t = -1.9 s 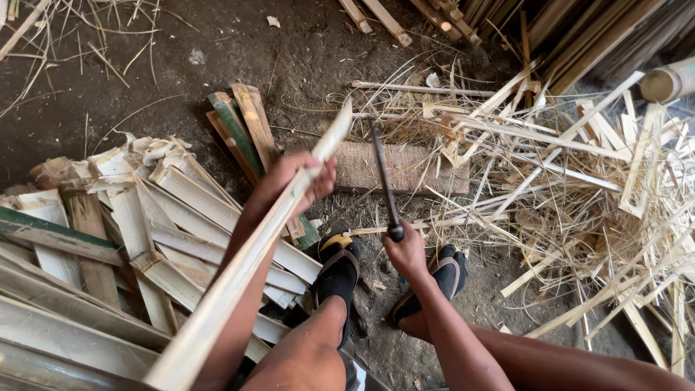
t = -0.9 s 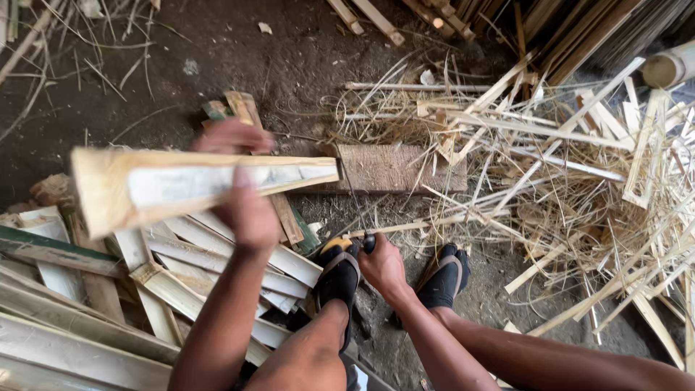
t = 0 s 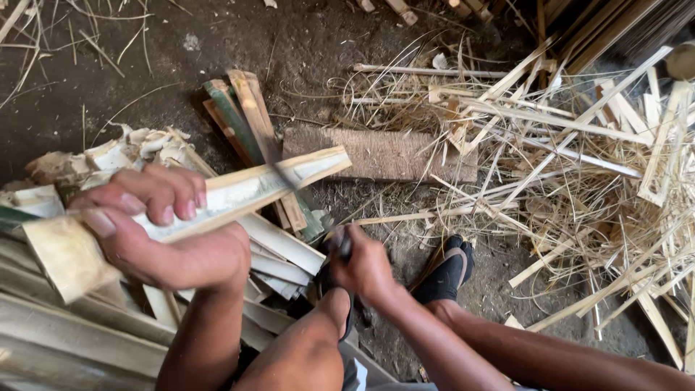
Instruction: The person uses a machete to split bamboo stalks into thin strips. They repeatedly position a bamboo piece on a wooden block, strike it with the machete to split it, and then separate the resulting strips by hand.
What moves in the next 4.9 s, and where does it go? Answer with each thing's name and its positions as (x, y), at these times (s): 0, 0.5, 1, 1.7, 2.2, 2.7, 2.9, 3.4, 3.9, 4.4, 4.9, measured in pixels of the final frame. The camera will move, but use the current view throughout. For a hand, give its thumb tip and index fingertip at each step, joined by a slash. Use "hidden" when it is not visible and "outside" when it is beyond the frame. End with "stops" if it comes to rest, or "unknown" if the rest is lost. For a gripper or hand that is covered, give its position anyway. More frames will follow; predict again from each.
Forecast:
machete: (299, 195) (283, 184) (285, 157) (284, 170) (275, 175) (346, 176) (324, 170) (364, 165) (303, 186) (295, 205) (310, 176)
bamboo slat with brown skin: (223, 201) (201, 163) (186, 136) (221, 195) (207, 187) (184, 172) (182, 160) (31, 98) (130, 161) (195, 307) (195, 307)
bamboo slat with olive skin: hidden hidden hidden hidden hidden hidden hidden hidden hidden (227, 225) (228, 153)
left hand: (97, 214)/(140, 211) (211, 155)/(152, 149) (197, 115)/(143, 127) (179, 219)/(205, 190) (183, 205)/(207, 197) (149, 177)/(164, 158) (146, 160)/(163, 145) (252, 110)/(251, 107) (253, 162)/(236, 154) (254, 241)/(258, 239) (205, 161)/(211, 143)
right hand: (336, 248)/(346, 239) (347, 269)/(357, 261) (342, 248)/(357, 242) (339, 251)/(350, 244) (351, 271)/(364, 260) (370, 241)/(377, 230) (347, 228)/(357, 223) (369, 229)/(378, 227) (327, 244)/(339, 237) (324, 257)/(337, 253) (328, 246)/(340, 234)

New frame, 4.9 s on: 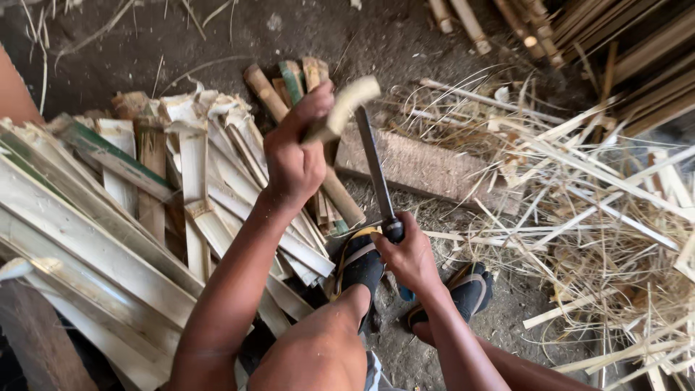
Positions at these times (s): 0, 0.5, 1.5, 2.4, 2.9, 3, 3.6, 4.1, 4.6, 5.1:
machete: (376, 168) (482, 151) (482, 176) (493, 186) (497, 176) (497, 176) (496, 154) (438, 167) (431, 147) (396, 157)
bamboo slat with olive skin: (331, 125) (385, 179) (423, 193) (432, 189) (442, 187) (442, 187) (446, 187) (427, 158) (442, 115) (447, 125)
thin bamboo strip: hidden hidden hidden hidden hidden hidden hidden (455, 109) (493, 45) (532, 43)
thin bamboo strip: hidden hidden hidden hidden hidden hidden hidden (550, 234) (560, 72) (586, 45)
left hand: (310, 127)/(321, 113) (404, 203)/(393, 179) (425, 220)/(425, 187) (437, 205)/(431, 181) (440, 203)/(437, 187) (441, 203)/(437, 188) (423, 215)/(405, 176) (429, 28)/(392, 56) (434, 40)/(405, 59) (410, 70)/(387, 89)
right hand: (375, 236)/(386, 229) (454, 296)/(459, 268) (465, 336)/(471, 308) (476, 326)/(502, 318) (480, 313)/(504, 305) (480, 314)/(505, 306) (498, 291)/(509, 274) (456, 234)/(470, 228) (447, 198)/(455, 187) (414, 197)/(421, 199)

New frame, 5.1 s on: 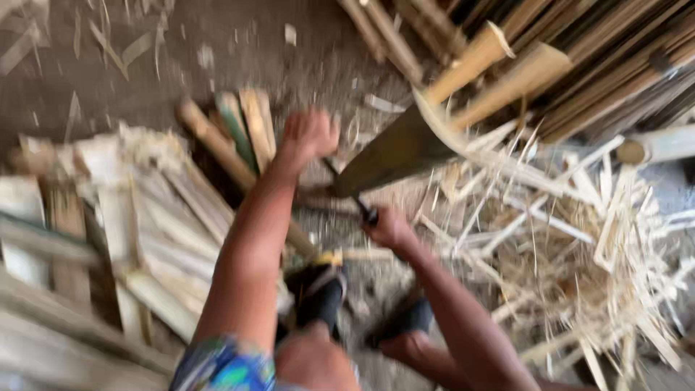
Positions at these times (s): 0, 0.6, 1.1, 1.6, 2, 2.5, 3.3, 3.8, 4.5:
machete: (345, 187) (362, 195) (362, 212) (384, 147) (383, 164) (364, 231) (329, 218) (358, 195) (297, 240)
bamboo slat with olive skin: (391, 152) (328, 127) (365, 174) (327, 148) (353, 130) (339, 216) (327, 224) (310, 221) (348, 250)
thin bamboo strip: (456, 74) (430, 106) (388, 120) (424, 99) (485, 129) hidden hidden hidden hidden
thin bamboo strip: (500, 96) (453, 146) (447, 199) (491, 226) (521, 200) (562, 198) stops
left hand: (349, 102)/(328, 121) (363, 101)/(353, 108) (389, 156)/(376, 164) (347, 156)/(344, 153) (368, 133)/(365, 132) (311, 183)/(299, 157) (261, 228)/(230, 218) (220, 223)/(196, 215) (285, 264)/(231, 205)
right hand: (368, 226)/(375, 226) (354, 227)/(365, 230) (357, 232)/(363, 227) (368, 238)/(376, 238) (371, 237)/(377, 236) (365, 287)/(371, 281) (352, 277)/(354, 266) (357, 260)/(362, 248) (352, 325)/(360, 312)

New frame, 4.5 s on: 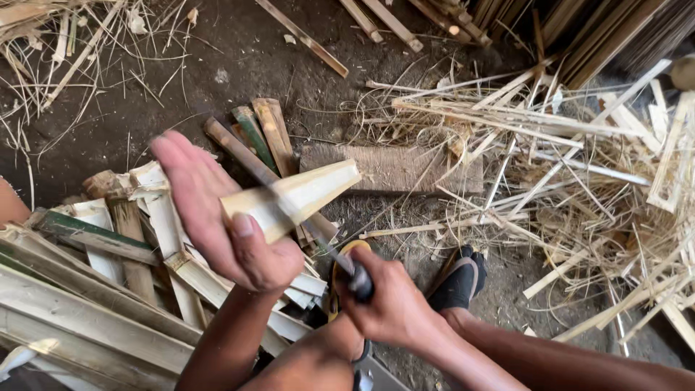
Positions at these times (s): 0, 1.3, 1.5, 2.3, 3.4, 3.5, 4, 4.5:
machete: (291, 209) (285, 183) (352, 171) (347, 180) (304, 182) (342, 168) (371, 167) (305, 187)
bamboo slat with olive skin: (293, 199) (253, 183) (249, 188) (254, 171) (280, 182) (275, 186) (263, 179) (285, 192)
left hand: (240, 217)/(172, 169) (176, 186)/(101, 135) (172, 187)/(97, 133) (187, 166)/(111, 111) (175, 197)/(209, 192) (161, 191)/(202, 190) (132, 181)/(179, 179) (194, 192)/(231, 198)
right hand: (351, 279)/(359, 267) (357, 233)/(359, 224) (371, 220)/(374, 216) (378, 236)/(383, 222) (351, 253)/(360, 240) (360, 235)/(369, 226) (387, 219)/(389, 213) (358, 280)/(372, 272)

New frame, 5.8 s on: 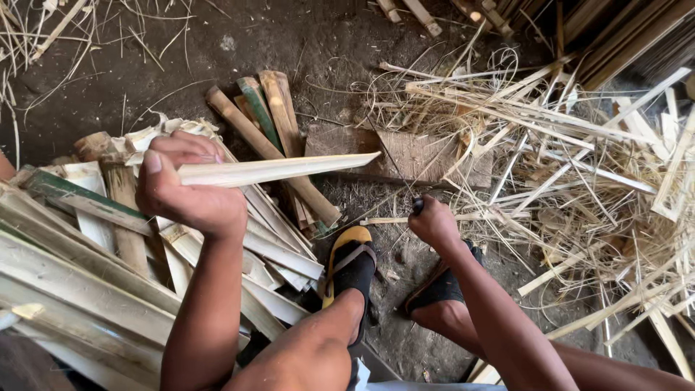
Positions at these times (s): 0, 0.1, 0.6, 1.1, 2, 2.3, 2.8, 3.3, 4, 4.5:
machete: (395, 165) (381, 179) (320, 160) (380, 165) (392, 168) (391, 196) (318, 157) (369, 162) (345, 146) (381, 168)
bamboo slat with olive skin: (271, 169) (270, 174) (256, 163) (264, 167) (283, 166) (298, 167) (290, 149) (279, 137) (306, 148) (278, 127)
left hand: (150, 162)/(192, 175) (150, 163)/(194, 175) (125, 154)/(170, 152) (142, 160)/(191, 160) (165, 146)/(211, 155) (235, 160)/(236, 127) (269, 167)/(232, 121) (251, 154)/(206, 93) (320, 146)/(272, 136) (258, 102)/(222, 114)
right hand: (410, 216)/(412, 212) (399, 225)/(401, 220) (358, 227)/(365, 217) (396, 219)/(400, 213) (406, 219)/(408, 214) (393, 245)/(401, 242) (350, 259)/(365, 255) (386, 226)/(390, 221) (360, 246)/(373, 242) (390, 222)/(392, 215)

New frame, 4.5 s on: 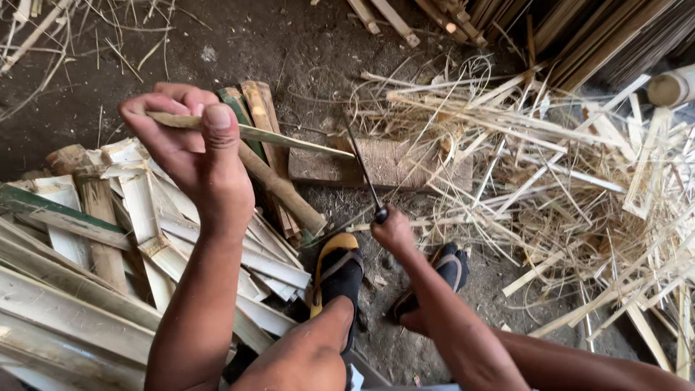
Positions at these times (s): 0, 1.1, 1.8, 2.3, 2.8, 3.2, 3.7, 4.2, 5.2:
machete: (363, 168) (382, 180) (361, 184) (320, 190) (303, 183) (348, 185) (354, 168) (363, 174) (367, 172)
bamboo slat with olive skin: (250, 133) (257, 84) (263, 190) (256, 184) (258, 174) (247, 150) (240, 130) (239, 131) (216, 132)
left hand: (226, 108)/(188, 122) (295, 82)/(305, 92) (148, 214)/(180, 198) (110, 194)/(190, 190) (135, 159)/(203, 187) (195, 158)/(182, 121) (218, 128)/(180, 111) (228, 122)/(189, 109) (284, 121)/(269, 124)
right hand: (374, 223)/(376, 215) (381, 237)/(390, 235) (367, 226)/(372, 221) (356, 239)/(360, 230) (362, 253)/(368, 245) (377, 243)/(381, 236) (378, 228)/(382, 220) (379, 229)/(384, 226) (377, 230)/(384, 228)

